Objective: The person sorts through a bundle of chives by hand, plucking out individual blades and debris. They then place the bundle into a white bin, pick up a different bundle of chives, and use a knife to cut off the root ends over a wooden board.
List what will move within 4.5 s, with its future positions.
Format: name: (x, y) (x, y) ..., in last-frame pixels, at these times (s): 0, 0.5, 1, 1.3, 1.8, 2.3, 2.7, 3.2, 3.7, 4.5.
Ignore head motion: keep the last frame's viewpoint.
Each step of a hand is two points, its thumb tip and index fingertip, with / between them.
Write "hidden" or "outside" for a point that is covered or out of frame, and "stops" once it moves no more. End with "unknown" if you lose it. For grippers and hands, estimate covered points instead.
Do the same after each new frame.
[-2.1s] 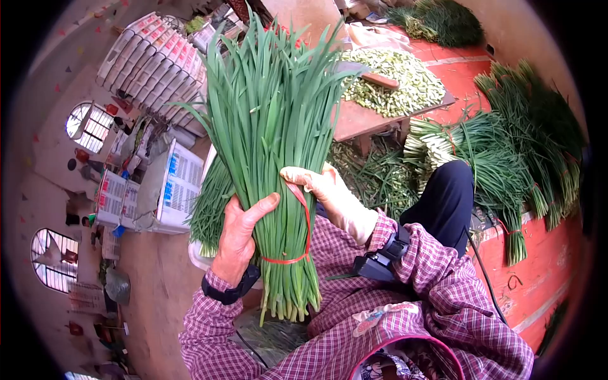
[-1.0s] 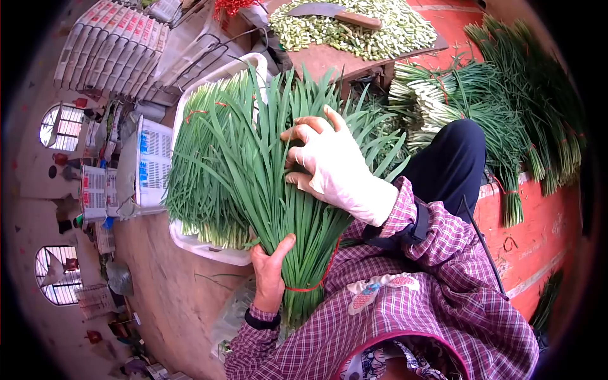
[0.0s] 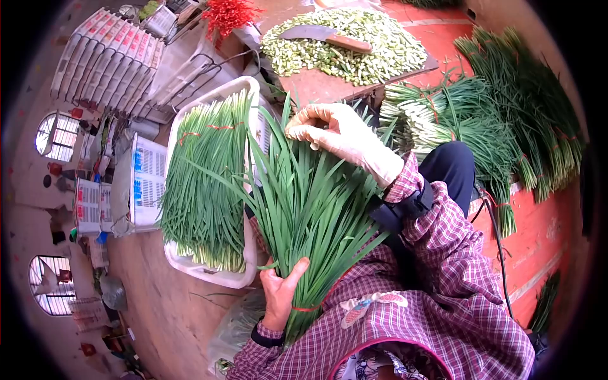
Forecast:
bundle of green chives tied with a red band: (306, 223) (310, 224) (314, 221) (318, 221) (319, 227) (329, 224) (328, 226) (281, 239) (230, 199) (232, 165)
left hand: (304, 258)/(300, 251) (311, 258)/(307, 252) (311, 258)/(307, 251) (313, 257)/(307, 249) (317, 256)/(309, 246) (319, 256)/(313, 248) (311, 257)/(293, 244) (262, 253)/(261, 242) (213, 194)/(205, 177) (198, 173)/(237, 145)
right hand: (295, 131)/(292, 131) (295, 131)/(291, 115) (325, 81)/(329, 72) (310, 161)/(312, 157) (292, 174)/(298, 153) (285, 164)/(288, 141) (327, 100)/(331, 93) (319, 233)/(315, 205) (285, 254)/(290, 194) (226, 154)/(233, 142)

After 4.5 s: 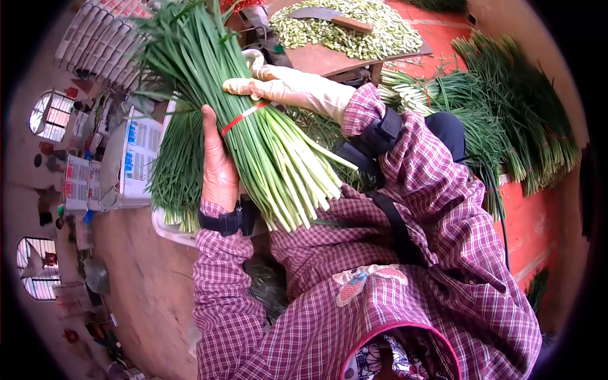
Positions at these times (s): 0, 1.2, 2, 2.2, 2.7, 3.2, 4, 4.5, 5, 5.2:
bundle of green chives tied with a red band: (233, 104) (177, 120) (158, 140) (157, 141) (154, 155) (161, 141) (292, 49) (269, 71) (212, 78) (213, 81)
left hand: (202, 100)/(240, 87) (153, 125)/(177, 100) (143, 160)/(160, 109) (145, 168)/(158, 110) (141, 186)/(152, 123) (143, 146)/(168, 120) (223, 99)/(283, 98) (242, 52)/(260, 47) (210, 60)/(205, 57) (213, 59)/(213, 54)
right hand: (230, 90)/(234, 90) (264, 124)/(275, 116) (270, 146)/(272, 122) (271, 141)/(272, 124) (323, 100)/(329, 95) (313, 89)/(325, 58) (329, 73)/(289, 90) (341, 111)/(314, 136) (331, 86)/(325, 60) (278, 129)/(260, 92)

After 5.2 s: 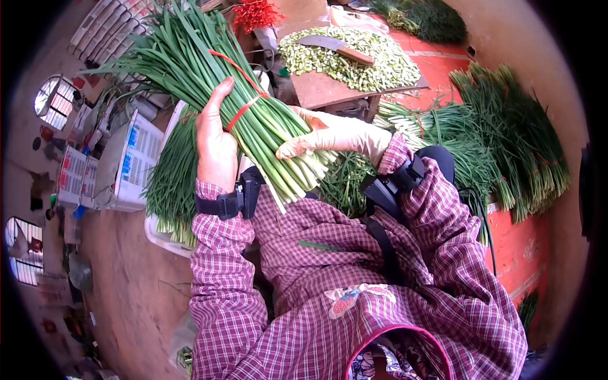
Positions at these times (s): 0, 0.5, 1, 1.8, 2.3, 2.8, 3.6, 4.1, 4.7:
bundle of green chives tied with a red band: (228, 100) (168, 111) (210, 183) (230, 171) (226, 158) stops
left hand: (230, 79)/(229, 74) (172, 108)/(181, 101) (208, 210)/(209, 195) (234, 228)/(210, 203) (219, 202)/(206, 186) (243, 158)/(234, 148) stops
right hand: (285, 152)/(269, 115) (183, 157)/(190, 124) (231, 183)/(230, 182) (246, 169)/(213, 159) (257, 91)/(253, 90) (236, 125)/(232, 126) (224, 134)/(226, 130) (260, 112)/(255, 110) (231, 134)/(232, 131)

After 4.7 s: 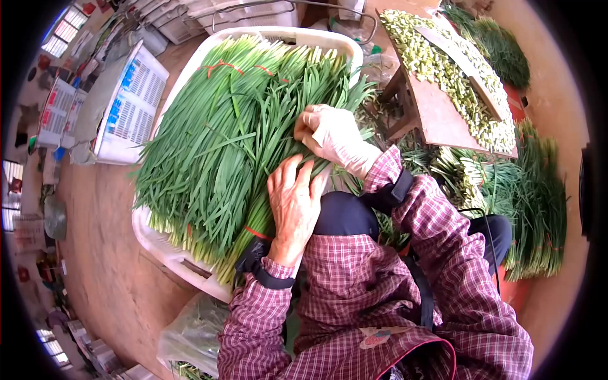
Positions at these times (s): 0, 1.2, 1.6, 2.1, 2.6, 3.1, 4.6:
right hand: (305, 130)/(306, 125) (300, 104)/(305, 106) (306, 118)/(305, 111) (352, 101)/(355, 98) (290, 78)/(287, 76) (300, 104)/(294, 96) (303, 92)/(299, 91)

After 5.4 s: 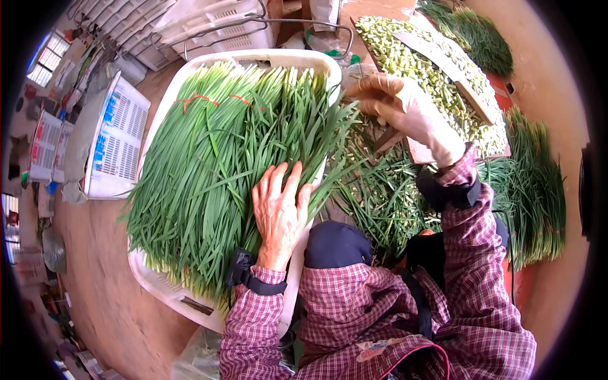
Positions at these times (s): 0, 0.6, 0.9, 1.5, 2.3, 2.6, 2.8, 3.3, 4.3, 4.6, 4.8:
bundle of green chives tied with a red band: (280, 187) (281, 195) (288, 188) (285, 188) (287, 187) (289, 185) stops
left hand: (307, 184)/(298, 163) (287, 175)/(265, 155) (313, 189)/(299, 167) (312, 189)/(298, 166) (312, 189)/(298, 166) (313, 189)/(301, 165) stops
right hand: (360, 104)/(350, 98) (316, 172)/(306, 159) (358, 168)/(351, 163) (300, 103)/(297, 99) (302, 84)/(304, 82) (369, 99)/(357, 112) (332, 100)/(327, 100) (308, 109)/(329, 107) (377, 101)/(361, 94) (344, 127)/(333, 125) (324, 137)/(318, 134)

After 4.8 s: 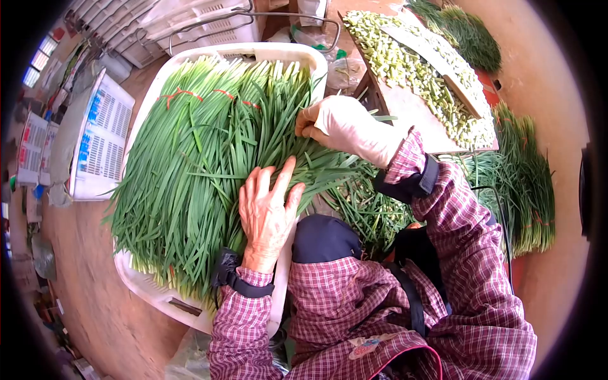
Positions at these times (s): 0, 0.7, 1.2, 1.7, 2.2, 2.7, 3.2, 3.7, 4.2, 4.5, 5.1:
bundle of green chives tied with a red band: (277, 180) (270, 183) (246, 195) (244, 200) (242, 201) (240, 201) (241, 202) (266, 200) stops
left hand: (301, 185)/(291, 158) (296, 188)/(261, 146) (214, 164)/(212, 149) (209, 165)/(206, 147) (207, 167)/(205, 148) (203, 167)/(201, 150) (208, 169)/(205, 149) (238, 178)/(192, 147) (257, 156)/(227, 118) (257, 134)/(223, 104) (261, 132)/(219, 92)
right hand: (310, 130)/(303, 127) (354, 67)/(348, 59) (399, 139)/(394, 130) (263, 162)/(260, 157) (259, 140)/(258, 133) (279, 95)/(286, 91) (239, 139)/(244, 129) (494, 103)/(491, 86) (513, 228)/(518, 217) (492, 234)/(494, 225) (478, 246)/(477, 242)

